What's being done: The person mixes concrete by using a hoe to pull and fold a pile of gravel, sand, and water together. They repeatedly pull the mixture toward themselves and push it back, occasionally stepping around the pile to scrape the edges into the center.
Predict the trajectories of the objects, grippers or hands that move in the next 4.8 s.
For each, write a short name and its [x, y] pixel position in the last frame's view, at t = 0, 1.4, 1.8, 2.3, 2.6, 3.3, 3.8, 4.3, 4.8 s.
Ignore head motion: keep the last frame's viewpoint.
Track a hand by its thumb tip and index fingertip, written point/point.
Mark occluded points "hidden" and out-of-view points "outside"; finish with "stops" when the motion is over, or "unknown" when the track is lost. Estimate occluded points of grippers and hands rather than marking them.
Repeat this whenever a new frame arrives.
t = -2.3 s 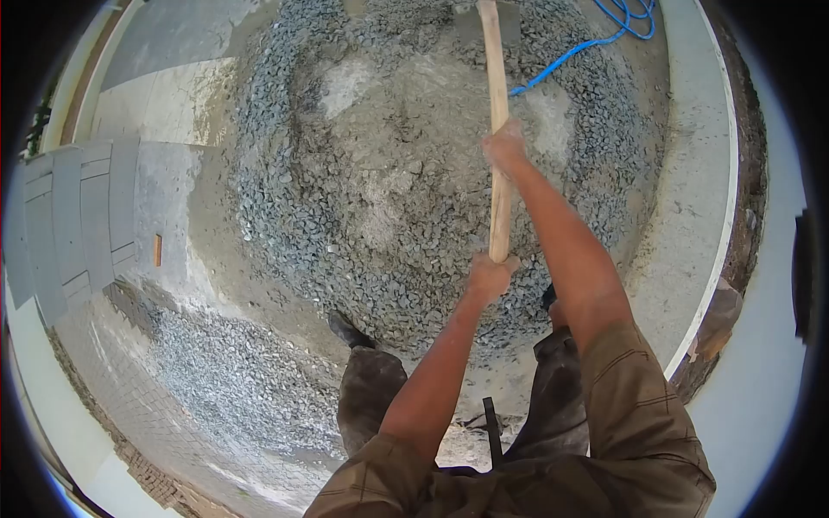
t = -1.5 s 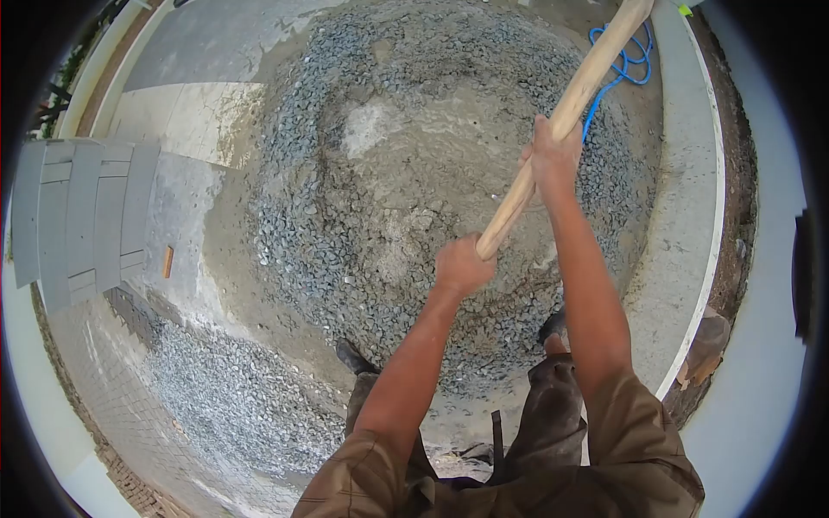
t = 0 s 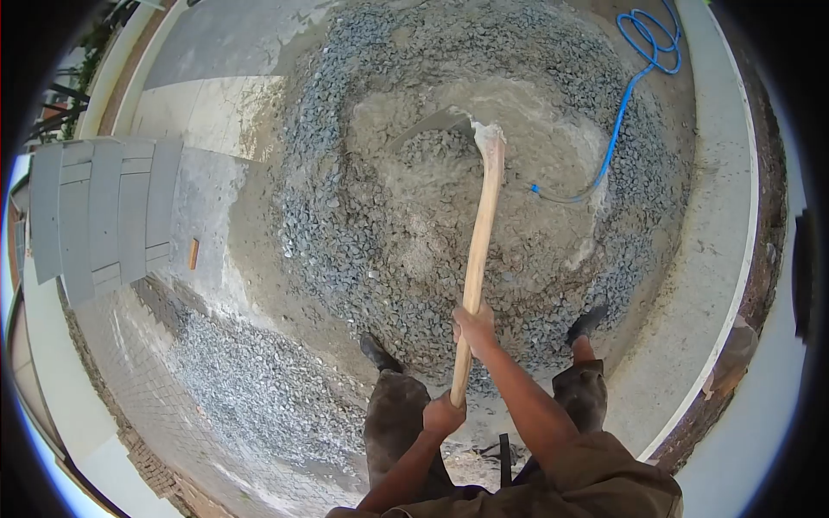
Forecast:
hoe with long wooden handle: [483, 233] [590, 122] [576, 129] [511, 231] [555, 100] [563, 215] [573, 123] [477, 103] [503, 216]
left hand: [464, 399]/[453, 399] [564, 295]/[555, 298] [586, 257]/[579, 264] [498, 403]/[492, 409] [589, 286]/[581, 282] [504, 356]/[487, 357] [520, 332]/[511, 328] [483, 198]/[470, 201] [476, 391]/[469, 387]
right hand: [455, 310]/[463, 303] [575, 198]/[591, 179] [555, 167]/[576, 159] [486, 308]/[493, 307] [574, 173]/[583, 162] [527, 251]/[531, 256] [531, 239]/[542, 209] [459, 142]/[481, 128] [464, 290]/[473, 288]

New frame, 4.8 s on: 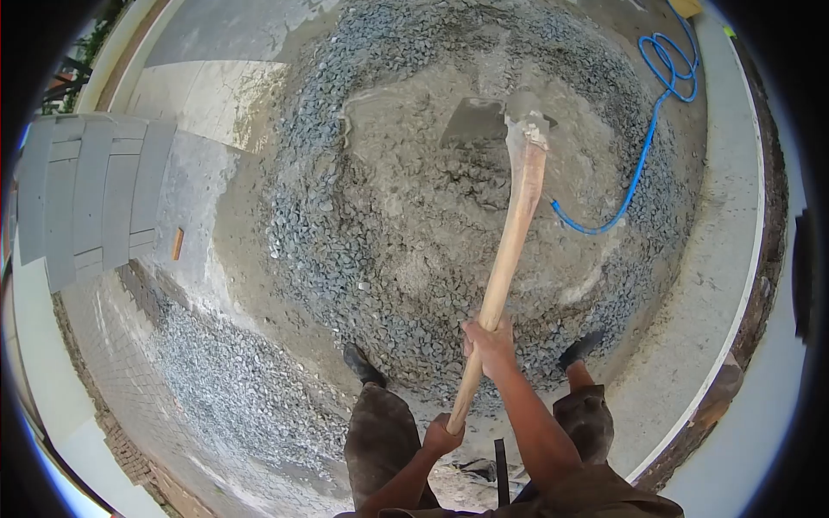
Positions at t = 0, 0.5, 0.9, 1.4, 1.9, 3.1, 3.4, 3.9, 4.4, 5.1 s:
hoe with long wooden handle: [512, 240] [430, 68] [415, 138] [496, 243] [401, 129] [449, 196] [513, 287] [607, 55] [535, 207] [643, 101]
left hand: [466, 418]/[458, 413] [444, 172]/[430, 183] [466, 297]/[464, 311] [478, 428]/[471, 423] [464, 256]/[454, 265] [493, 380]/[486, 395] [503, 480]/[494, 479] [605, 160]/[590, 164] [499, 375]/[483, 375] [627, 239]/[606, 245]
right hand: [466, 319]/[475, 318] [417, 105]/[449, 74] [410, 178]/[436, 142] [458, 312]/[471, 304] [405, 160]/[423, 125] [431, 218]/[448, 211] [489, 374]/[499, 368] [586, 91]/[620, 62] [503, 253]/[529, 238] [618, 141]/[652, 117]

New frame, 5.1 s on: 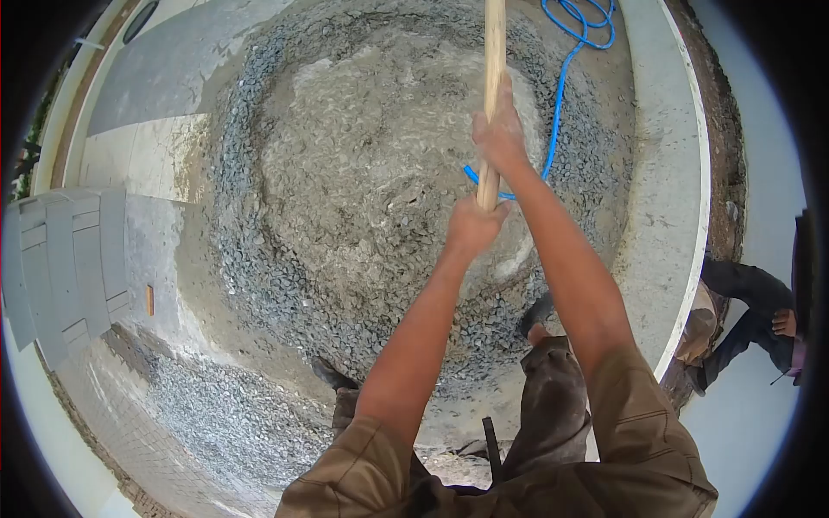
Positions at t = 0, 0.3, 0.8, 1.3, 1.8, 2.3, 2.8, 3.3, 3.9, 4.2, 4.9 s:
hoe with long wooden handle: [495, 65] [471, 122] [394, 307] [400, 275] [353, 186] [366, 437] outside [392, 505] [294, 491] [233, 423] [93, 252]
left hand: [510, 205]/[492, 216] [469, 239]/[448, 240] [350, 460]/[341, 456] [405, 440]/[397, 440] [377, 384]/[370, 381] [289, 479]/[282, 477] outside unknown
right hand: [477, 113]/[512, 76] [450, 171]/[472, 127] [357, 337]/[367, 337] [382, 305]/[390, 306] [340, 198]/[358, 193] [315, 445]/[323, 446] [307, 514]/[313, 517] [425, 498]/[426, 502] [311, 505]/[310, 498] [246, 435]/[246, 430] [102, 250]/[102, 254]

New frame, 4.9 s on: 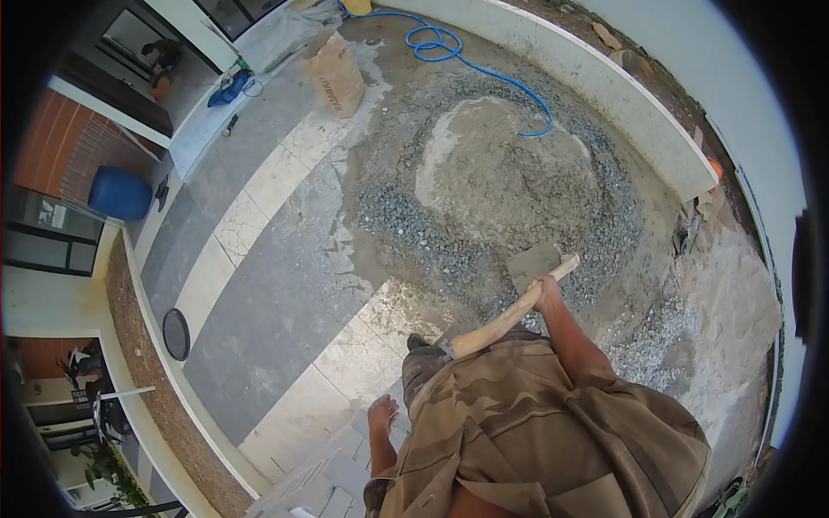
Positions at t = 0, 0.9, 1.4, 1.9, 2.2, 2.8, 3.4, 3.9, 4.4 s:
hoe with long wooden handle: [518, 311] [418, 229] [375, 153] [442, 130] [529, 93] [467, 113] [512, 129] [459, 122] [498, 130]
left hand: [389, 398]/[393, 395] [341, 189]/[351, 188] [290, 107]/[298, 111] [336, 98]/[344, 100] [463, 107]/[467, 112] [397, 101]/[395, 101] [444, 128]/[445, 131] [383, 108]/[379, 104] [434, 132]/[434, 135]
right hand: [537, 275]/[538, 278] [451, 248]/[449, 248] [376, 155]/[376, 158] [427, 109]/[428, 115] [513, 88]/[527, 101] [452, 103]/[455, 111] [498, 117]/[506, 131] [447, 112]/[447, 120] [483, 108]/[498, 119]

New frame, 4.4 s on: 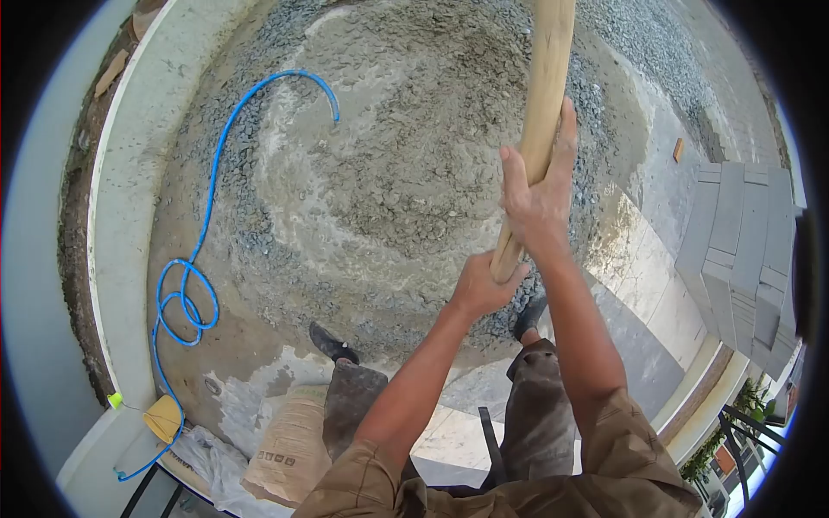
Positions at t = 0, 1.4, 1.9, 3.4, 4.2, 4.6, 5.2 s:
hoe with long wooden handle: [544, 110] [530, 141] [425, 257] [497, 130] [402, 155] [484, 224] [396, 86]
left hand: [521, 273]/[508, 269] [533, 245]/[521, 254] [425, 438]/[418, 442] [459, 336]/[450, 330] [433, 323]/[425, 330] [473, 405]/[461, 407] [428, 167]/[419, 179]
right hand: [506, 148]/[549, 105] [512, 89]/[533, 77] [403, 324]/[414, 322] [415, 229]/[442, 203] [390, 181]/[413, 155] [433, 288]/[449, 281] [392, 126]/[415, 82]

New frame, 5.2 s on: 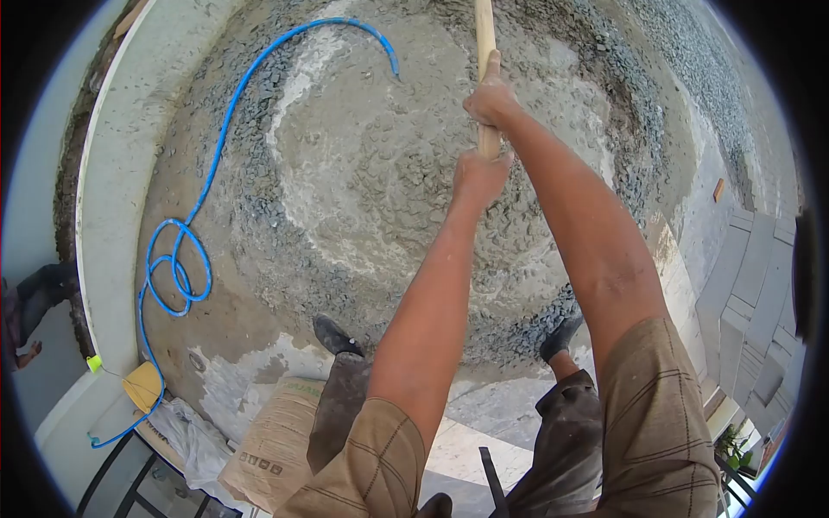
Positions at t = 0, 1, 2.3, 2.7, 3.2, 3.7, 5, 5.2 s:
hoe with long wooden handle: [486, 45] [666, 138] [613, 203] [649, 113] [551, 238] [684, 200] [479, 279] [497, 237]
left hand: [511, 153]/[493, 166] [565, 386]/[548, 374] [528, 428]/[510, 422] [646, 245]/[627, 249] [415, 436]/[400, 424] [523, 407]/[504, 388] [408, 512]/[392, 513] [421, 444]/[410, 440]
right hand: [470, 93]/[506, 49] [621, 264]/[652, 231] [585, 309]/[597, 297] [632, 128]/[656, 104] [509, 230]/[514, 239] [659, 208]/[671, 203] [438, 309]/[447, 312] [459, 254]/[468, 256]

